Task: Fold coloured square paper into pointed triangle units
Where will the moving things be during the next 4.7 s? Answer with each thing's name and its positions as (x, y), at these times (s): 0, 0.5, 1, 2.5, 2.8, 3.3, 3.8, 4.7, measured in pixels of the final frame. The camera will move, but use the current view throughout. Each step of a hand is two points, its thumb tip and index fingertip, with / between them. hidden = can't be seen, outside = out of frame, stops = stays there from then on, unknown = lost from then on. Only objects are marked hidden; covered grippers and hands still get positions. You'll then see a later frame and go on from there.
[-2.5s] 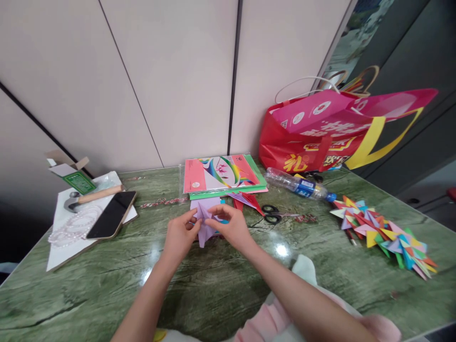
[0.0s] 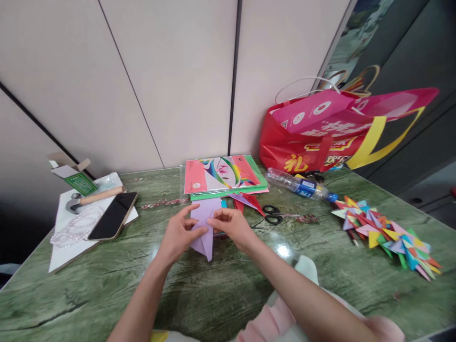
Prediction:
folded lilac origami paper: (204, 237) (204, 223) (197, 223) (196, 223) (196, 223) (195, 223) (195, 224) (210, 244)
left hand: (210, 228)/(201, 206) (197, 211)/(190, 202) (201, 216)/(204, 215) (206, 219)/(204, 218) (208, 219)/(206, 218) (208, 220)/(206, 218) (205, 217)/(201, 217) (216, 231)/(214, 237)
right hand: (207, 222)/(212, 221) (216, 209)/(221, 210) (213, 215)/(217, 207) (209, 219)/(207, 220) (208, 220)/(208, 219) (208, 221)/(210, 219) (209, 218)/(212, 213) (209, 221)/(213, 214)

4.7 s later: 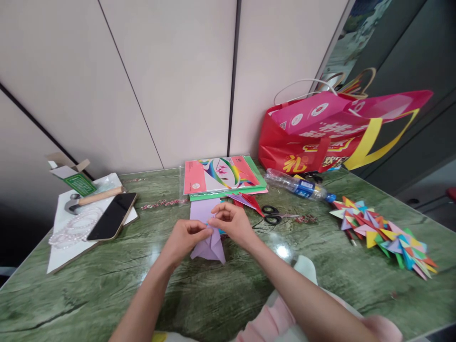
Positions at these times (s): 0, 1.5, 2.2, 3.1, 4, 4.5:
folded lilac origami paper: (209, 244) (202, 232) (202, 223) (206, 218) stops
left hand: (215, 231)/(213, 237) (206, 222)/(202, 226) (204, 230)/(206, 231) (212, 226)/(209, 226) (215, 227)/(213, 229) (217, 238)/(225, 225)
right hand: (208, 221)/(213, 215) (210, 226)/(205, 220) (207, 229)/(212, 221) (208, 224)/(213, 214) (208, 223)/(215, 211) (214, 214)/(219, 211)

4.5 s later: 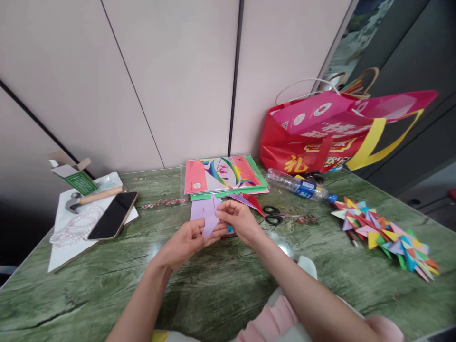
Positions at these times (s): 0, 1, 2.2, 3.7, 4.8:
folded lilac origami paper: (210, 219) (204, 225) (205, 226) (201, 222) (200, 224)
left hand: (218, 238)/(226, 225) (217, 229)/(216, 228) (207, 232)/(208, 238) (203, 217)/(203, 218) (208, 222)/(206, 218)
right hand: (216, 214)/(220, 211) (212, 223)/(214, 209) (206, 218)/(209, 218) (213, 217)/(207, 210) (209, 224)/(205, 216)

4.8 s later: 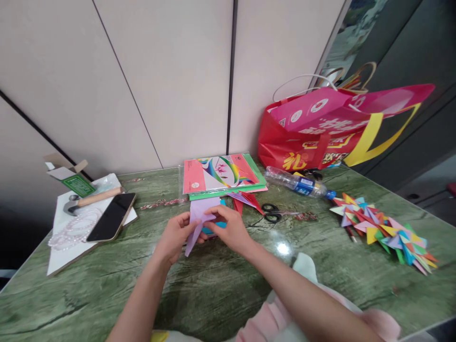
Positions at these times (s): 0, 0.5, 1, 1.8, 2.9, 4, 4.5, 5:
folded lilac origami paper: (198, 224) (198, 225) (200, 227) (196, 221) (201, 220) (204, 211) (204, 212) (203, 215)
left hand: (206, 222)/(205, 218) (206, 219)/(204, 222) (208, 219)/(211, 225) (206, 221)/(205, 212) (200, 212)/(196, 209) (204, 218)/(206, 214) stops
right hand: (207, 224)/(204, 217) (209, 222)/(203, 211) (210, 222)/(207, 214) (211, 222)/(200, 219) (211, 215)/(207, 214) stops

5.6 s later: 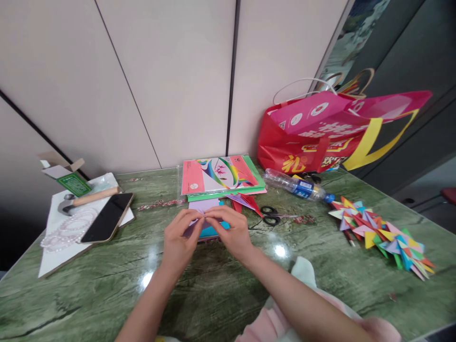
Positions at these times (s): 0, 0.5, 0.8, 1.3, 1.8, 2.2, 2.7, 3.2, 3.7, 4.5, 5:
left hand: (203, 220)/(207, 221) (202, 219)/(201, 209) (201, 220)/(203, 219) (203, 223)/(206, 221) (202, 219)/(192, 202) (201, 222)/(194, 209) (203, 223)/(198, 207) (204, 223)/(202, 213) (203, 223)/(200, 219) (204, 223)/(202, 215) (204, 222)/(200, 212)
right hand: (210, 217)/(203, 218) (212, 215)/(206, 216) (211, 216)/(207, 217) (208, 211)/(209, 206) (210, 212)/(210, 212) (207, 216)/(208, 213) (206, 221)/(208, 215) (205, 221)/(209, 219) (205, 224)/(207, 220) (204, 225)/(208, 220) (206, 223)/(215, 196)

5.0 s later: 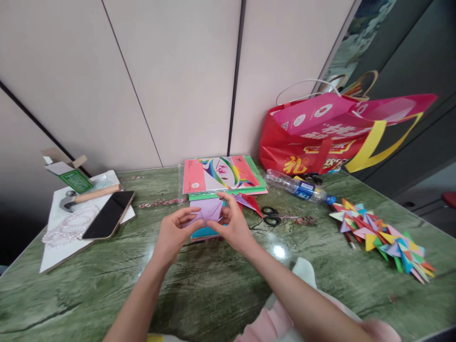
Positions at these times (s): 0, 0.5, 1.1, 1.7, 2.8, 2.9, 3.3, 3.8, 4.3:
folded lilac origami paper: (207, 215) (206, 219) (203, 227) (205, 226) (206, 222) stops
left hand: (205, 221)/(201, 211) (207, 224)/(204, 221) (202, 219)/(203, 224) (127, 205)/(118, 201) (175, 199)/(169, 191) unknown
right hand: (208, 222)/(217, 196) (206, 229)/(205, 211) (203, 226)/(211, 219) (204, 226)/(211, 219) (205, 222)/(211, 214) stops

